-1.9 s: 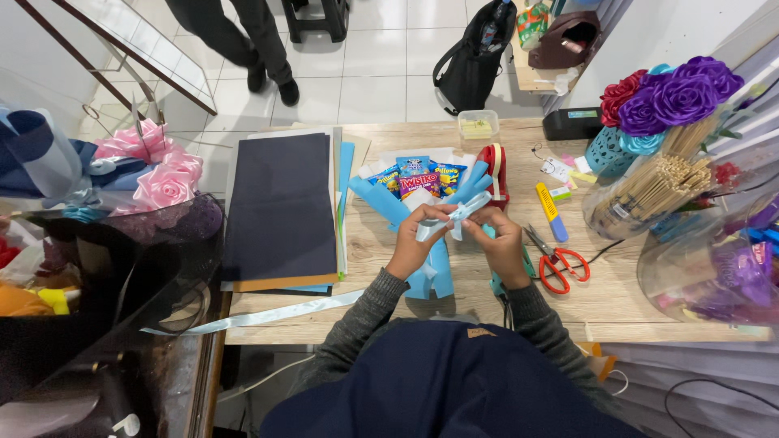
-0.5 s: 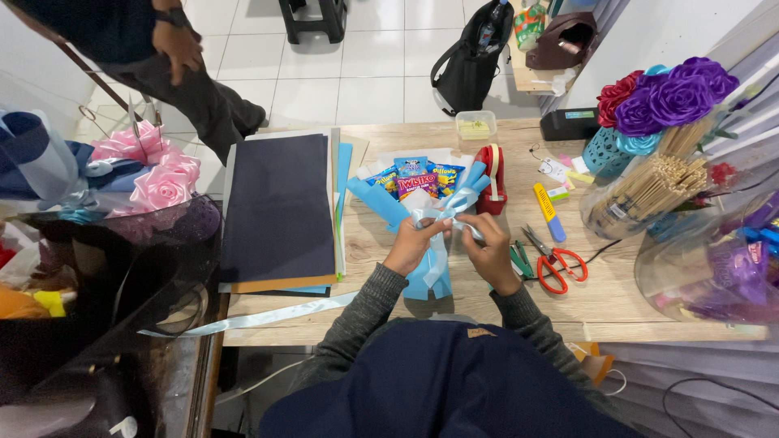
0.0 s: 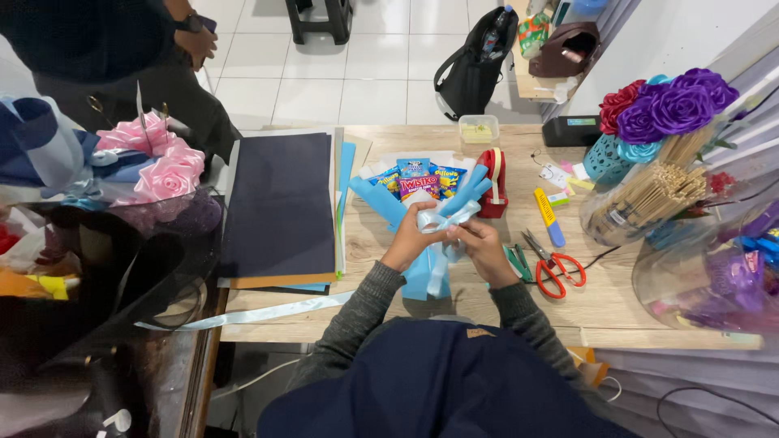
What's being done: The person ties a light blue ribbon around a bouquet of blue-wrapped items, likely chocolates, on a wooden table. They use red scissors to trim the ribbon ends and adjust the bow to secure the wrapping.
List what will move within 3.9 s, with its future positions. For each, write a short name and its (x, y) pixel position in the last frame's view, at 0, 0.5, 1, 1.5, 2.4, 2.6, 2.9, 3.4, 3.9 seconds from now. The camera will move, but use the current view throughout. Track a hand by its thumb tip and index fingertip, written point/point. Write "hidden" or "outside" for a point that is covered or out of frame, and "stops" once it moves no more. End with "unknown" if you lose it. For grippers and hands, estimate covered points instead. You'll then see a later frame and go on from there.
light blue ribbon bow: (446, 223) (443, 221) (437, 221) (431, 218) stops
left hand: (452, 232)/(432, 203) (441, 232)/(424, 200) (435, 231)/(429, 216) (424, 208)/(419, 215) (442, 211)/(439, 208) (435, 212)/(434, 209) (434, 212)/(433, 211) (428, 209)/(429, 211) (426, 209)/(430, 210)
right hand: (452, 225)/(451, 222) (443, 221)/(449, 230) (438, 215)/(448, 233) (439, 216)/(449, 229) (440, 218)/(441, 210) (452, 211)/(452, 205) (465, 199)/(463, 205) (434, 217)/(439, 218) (431, 221)/(435, 225)

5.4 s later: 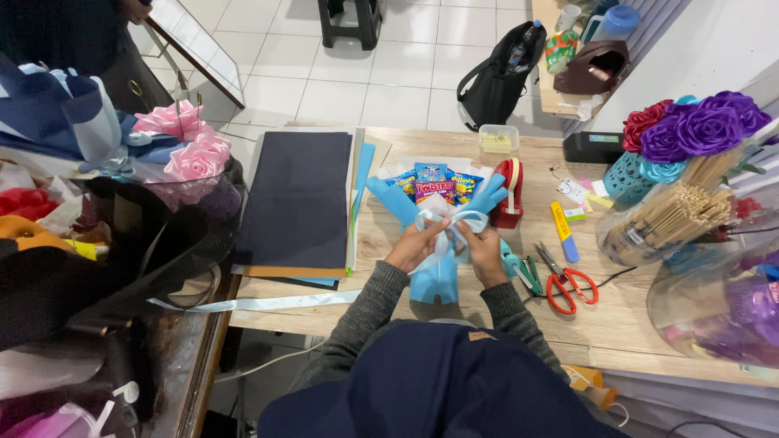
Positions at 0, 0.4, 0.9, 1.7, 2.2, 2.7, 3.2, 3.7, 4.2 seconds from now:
left hand: (453, 217)/(447, 224) (442, 206)/(443, 209) (457, 224)/(452, 221) (451, 216)/(443, 219) (453, 216)/(450, 215) (452, 217)/(448, 210) (451, 217)/(448, 212) (463, 220)/(462, 214) (453, 224)/(450, 220)
right hand: (453, 222)/(454, 224) (461, 221)/(466, 219) (457, 218)/(463, 216) (456, 225)/(456, 218) (452, 222)/(454, 213) (459, 220)/(459, 213) (463, 223)/(462, 217) (466, 232)/(473, 212) (451, 224)/(463, 219)

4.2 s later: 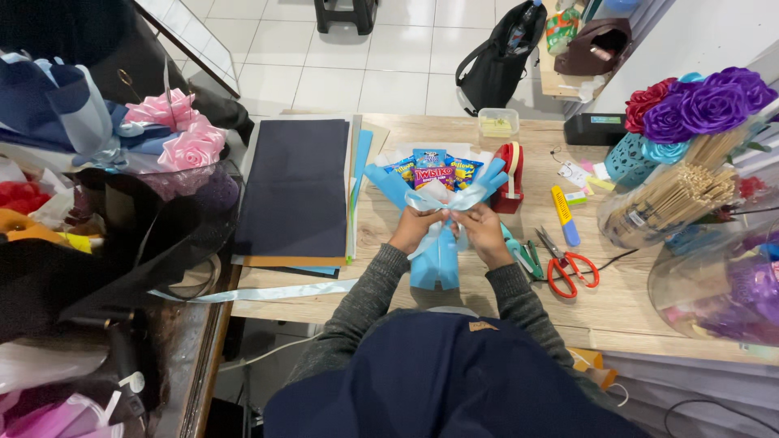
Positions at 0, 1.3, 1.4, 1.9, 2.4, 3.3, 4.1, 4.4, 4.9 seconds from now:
left hand: (451, 211)/(449, 207) (447, 220)/(441, 208) (448, 223)/(442, 216) (443, 226)/(441, 222) (445, 202)/(445, 209) (430, 205)/(422, 200) (443, 204)/(444, 198) (436, 215)/(434, 214) (440, 208)/(438, 212)
right hand: (449, 211)/(461, 205) (450, 213)/(449, 207) (454, 211)/(453, 208) (454, 204)/(456, 203) (456, 209)/(458, 201) (451, 203)/(454, 207) (441, 215)/(475, 191) (452, 206)/(459, 202) (459, 207)/(459, 205)

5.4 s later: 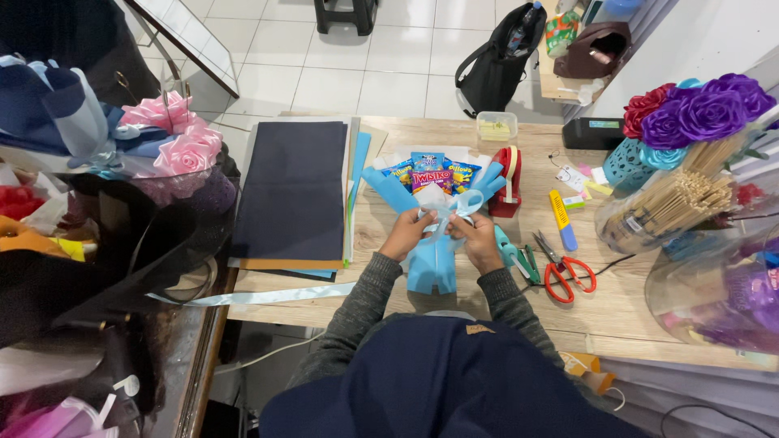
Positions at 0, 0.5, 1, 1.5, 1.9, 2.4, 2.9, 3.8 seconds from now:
light blue ribbon bow: (444, 213) (444, 210) (443, 219) (446, 228) (440, 228) (441, 232) (443, 230) (448, 228)
left hand: (436, 211)/(437, 216) (445, 212)/(441, 211) (443, 218)/(440, 218) (448, 231)/(443, 234) (437, 228)/(435, 241) (440, 234)/(433, 230) (441, 228)/(434, 246) (452, 233)/(441, 227)
right hand: (451, 215)/(453, 212) (445, 216)/(450, 219) (449, 229)/(453, 224) (448, 233)/(452, 224) (440, 236)/(451, 227) (458, 227)/(455, 216) (454, 252)/(449, 233) (450, 224)/(450, 226)

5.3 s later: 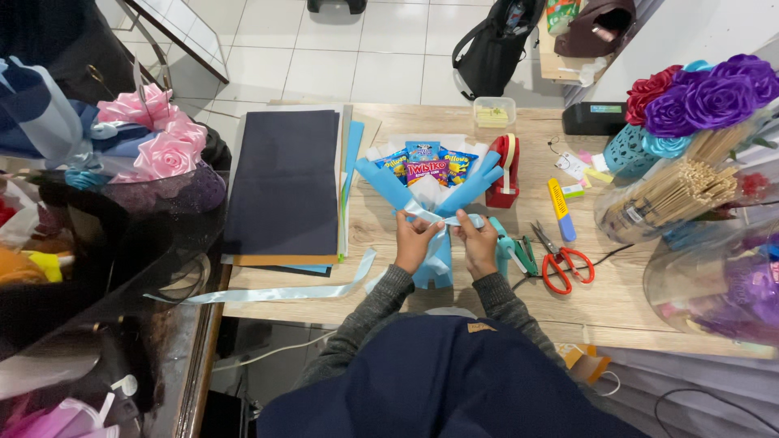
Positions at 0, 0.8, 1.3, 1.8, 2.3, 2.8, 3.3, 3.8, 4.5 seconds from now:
light blue ribbon bow: (443, 221) (442, 219) (442, 220) (445, 215) (447, 204) (429, 222) (426, 218) (430, 220) (435, 219)
left hand: (441, 224)/(415, 216) (449, 221)/(443, 219) (442, 216)/(441, 219) (448, 218)/(440, 219) (442, 261)/(445, 260) (406, 218)/(411, 220) (458, 260)/(461, 241) (469, 255)/(466, 255) (493, 260)/(492, 251)
right hand: (459, 210)/(466, 222) (442, 220)/(447, 218) (441, 228)/(443, 221) (448, 217)/(448, 211) (457, 199)/(458, 205) (447, 250)/(455, 238) (456, 248)/(457, 244) (478, 253)/(484, 245) (554, 273)/(570, 254)

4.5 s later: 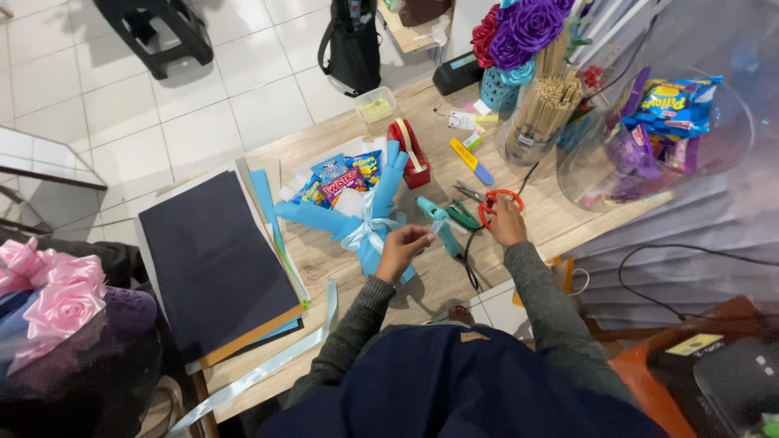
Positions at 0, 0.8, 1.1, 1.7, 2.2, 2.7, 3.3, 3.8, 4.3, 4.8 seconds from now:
red-handled scissors: (489, 202) (471, 270) (451, 259) (445, 259) (443, 262) (442, 263) (438, 266) (436, 269) (437, 271) (452, 266)
left hand: (436, 237)/(432, 230) (442, 232)/(437, 227) (437, 232)/(433, 227) (434, 235)/(432, 232) (430, 229)/(427, 228) (430, 232)/(428, 232) (427, 235)/(426, 234) (422, 243)/(421, 241) (423, 246)/(424, 243) (366, 275)/(360, 266)
right hand: (493, 218)/(496, 196) (459, 272)/(461, 260) (438, 260)/(442, 249) (434, 258)/(435, 254) (428, 257)/(429, 260) (429, 258)/(427, 268) (425, 259)/(425, 275) (423, 267)/(419, 273) (425, 264)/(420, 277) (438, 255)/(436, 262)

